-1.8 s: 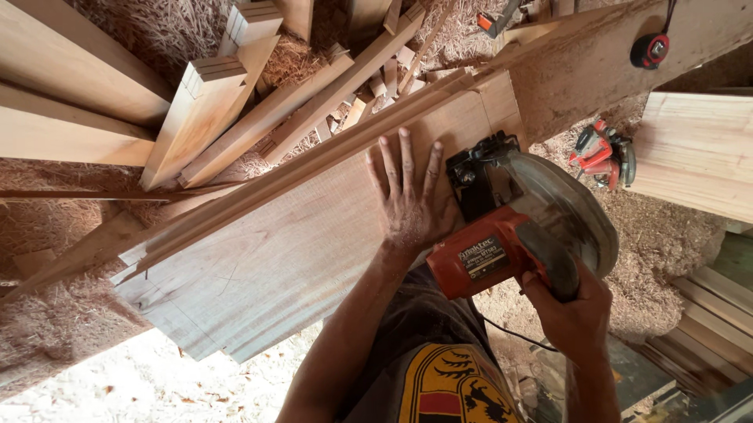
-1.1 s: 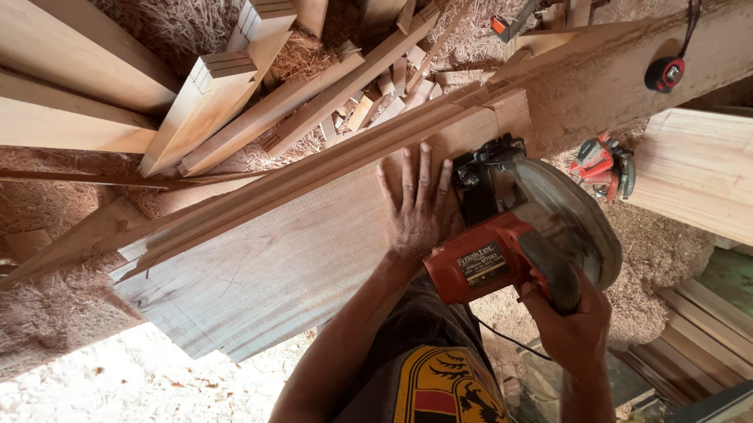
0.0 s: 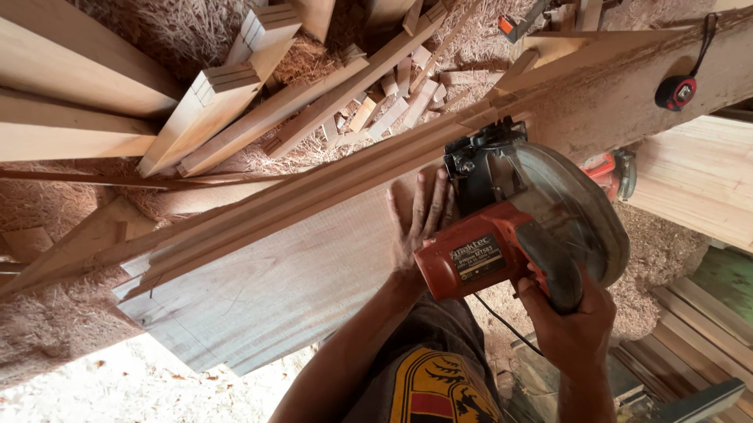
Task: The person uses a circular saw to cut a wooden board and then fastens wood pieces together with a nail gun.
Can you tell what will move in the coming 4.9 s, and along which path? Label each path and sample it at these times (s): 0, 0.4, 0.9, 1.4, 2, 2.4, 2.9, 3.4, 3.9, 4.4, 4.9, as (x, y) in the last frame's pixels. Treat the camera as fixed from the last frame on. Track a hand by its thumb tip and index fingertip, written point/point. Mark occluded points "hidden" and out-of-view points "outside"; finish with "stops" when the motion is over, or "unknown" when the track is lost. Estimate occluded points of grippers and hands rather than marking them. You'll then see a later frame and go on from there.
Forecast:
red and grey circular saw: (525, 226) (524, 204) (512, 176) (547, 157) (594, 301) (612, 300) (614, 281) (593, 263) (577, 259) (600, 261) (615, 284)
wide pale wooden board: (324, 249) (322, 247) (315, 248) (312, 245) (354, 283) (333, 246) (313, 193) (377, 180) (230, 294) (188, 315) (231, 302)
left hand: (459, 227)/(450, 183) (472, 230)/(456, 187) (481, 230)/(469, 196) (438, 203)/(422, 181) (528, 175)/(506, 126) (373, 180)/(339, 164) (151, 306)/(179, 321) (205, 315)/(222, 319) (299, 407)/(297, 385) (339, 319)/(342, 305) (332, 289)/(317, 263)
right hand: (525, 283)/(539, 262) (523, 266)/(538, 245) (508, 235)/(524, 220) (536, 217)/(557, 192) (580, 323)/(604, 303) (590, 322)/(615, 289) (590, 305)/(613, 267) (578, 286)/(603, 255) (565, 281)/(580, 247) (586, 288)/(596, 249) (594, 305)/(617, 270)

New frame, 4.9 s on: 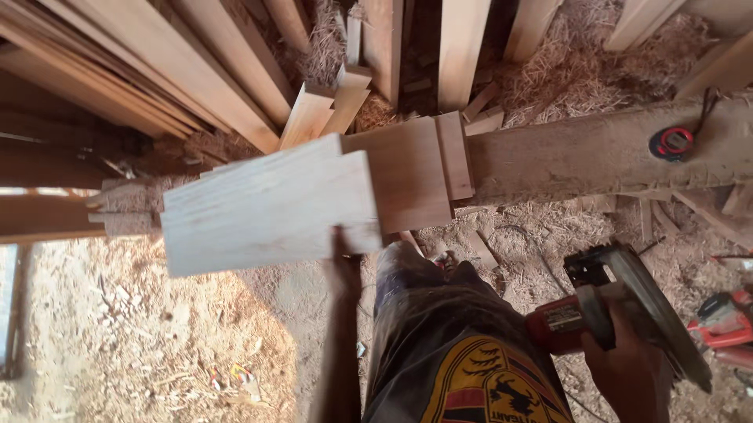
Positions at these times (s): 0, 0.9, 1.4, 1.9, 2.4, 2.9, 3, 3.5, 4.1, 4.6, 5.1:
red and grey circular saw: (606, 311) (535, 251) (501, 232) (497, 226) (495, 222) (492, 215) (494, 212) (493, 209) (487, 192) (479, 174) (469, 150)
wide pale wooden board: (273, 209) (366, 198) (355, 185) (354, 181) (357, 189) (353, 191) (356, 197) (357, 199) (360, 205) (353, 201) (350, 200)
left hand: (341, 235)/(340, 223) (451, 180)/(425, 136) (448, 186)/(427, 132) (449, 181)/(426, 132) (449, 185)/(432, 141) (446, 186)/(434, 144) (447, 194)/(440, 154) (454, 197)/(443, 159) (458, 204)/(442, 163) (439, 190)/(437, 161) (443, 190)/(436, 162)
right hand: (583, 332)/(608, 296) (527, 287)/(548, 252) (494, 262)/(505, 251) (491, 259)/(505, 243) (491, 257)/(503, 244) (489, 248)/(501, 240) (490, 247)/(502, 240) (490, 245)/(503, 230) (483, 229)/(495, 216) (473, 209)/(486, 198) (460, 184)/(472, 173)

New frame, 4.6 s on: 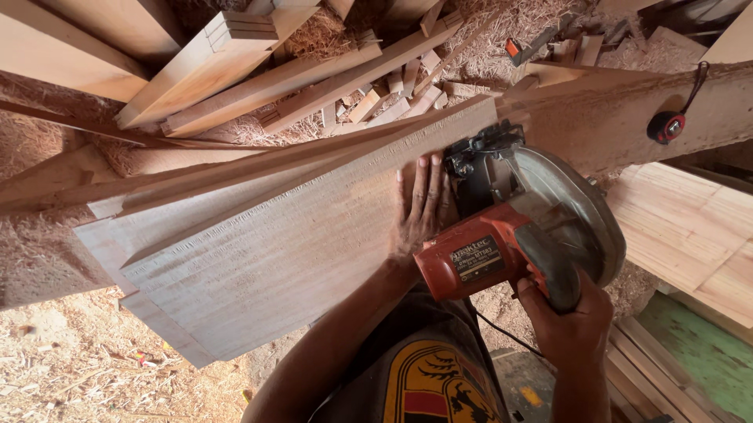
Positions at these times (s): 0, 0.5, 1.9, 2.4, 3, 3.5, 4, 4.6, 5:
red and grey circular saw: (524, 223) (518, 199) (588, 301) (576, 314) (603, 302) (616, 306) (604, 309) (569, 288) (543, 252)
wide pale wooden board: (329, 233) (327, 233) (342, 249) (331, 245) (350, 247) (326, 278) (358, 223) (372, 226) (352, 218)
left hand: (445, 207)/(444, 171) (453, 211)/(442, 173) (457, 203)/(430, 160) (401, 144)/(378, 114) (327, 290)/(380, 266) (286, 338)/(254, 311) (341, 187)/(295, 177) (457, 192)/(448, 134) (459, 192)/(443, 130)
right hand: (524, 282)/(537, 264) (516, 262)/(529, 243) (577, 334)/(604, 318) (553, 339)/(577, 319) (574, 328)/(595, 301) (581, 336)/(602, 306) (576, 335)/(604, 316) (555, 324)/(571, 300) (541, 299)/(546, 283)

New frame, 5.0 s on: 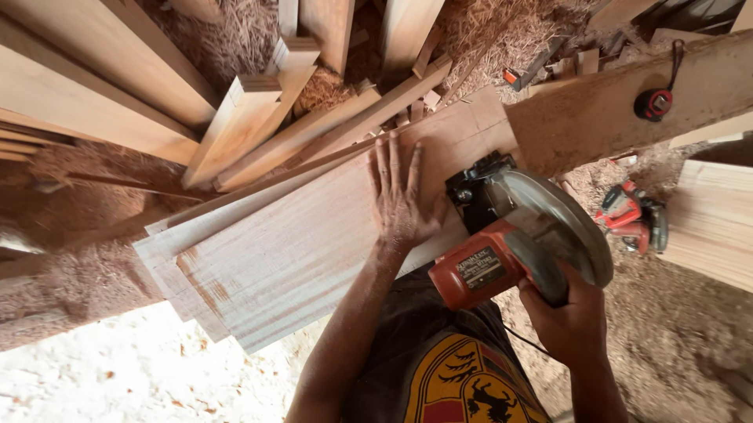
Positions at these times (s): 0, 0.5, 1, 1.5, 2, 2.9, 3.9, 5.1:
red and grey circular saw: (521, 237) (514, 227) (509, 217) (502, 205) (494, 185) (479, 162) (469, 131) (551, 241)
wide pale wooden board: (344, 226) (342, 223) (340, 226) (341, 232) (340, 233) (336, 241) (333, 244) (336, 228)
left hand: (440, 194)/(411, 140) (441, 198)/(414, 139) (438, 200)/(419, 141) (447, 202)/(422, 147) (448, 199)/(420, 148) (436, 194)/(415, 152) (446, 200)/(423, 160) (409, 183)/(392, 149)
right hand: (526, 284)/(530, 268) (520, 279)/(528, 262) (513, 270)/(521, 255) (507, 260)/(518, 243) (500, 241)/(510, 225) (483, 215)/(495, 193) (470, 185)/(483, 170) (559, 288)/(584, 261)

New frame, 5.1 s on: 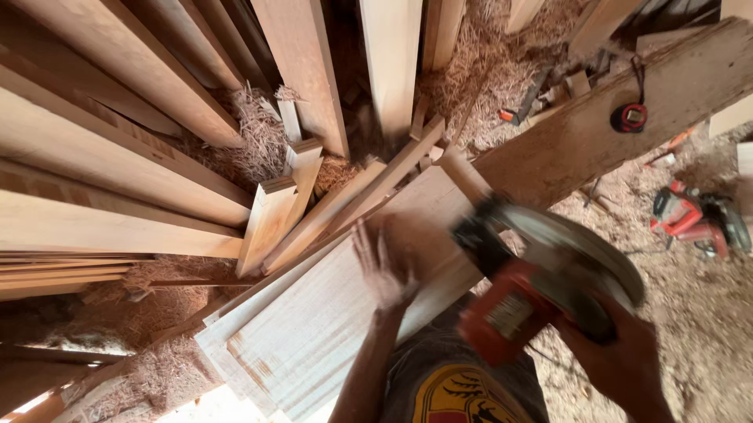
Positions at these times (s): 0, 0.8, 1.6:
red and grey circular saw: (544, 280) (652, 330) (615, 298)
wide pale wooden board: (353, 294) (335, 272) (335, 272)
left hand: (403, 245)/(380, 220) (638, 352)/(704, 331) (609, 335)/(659, 318)
right hand: (561, 326)/(582, 296) (609, 389)/(616, 352) (585, 364)/(577, 339)

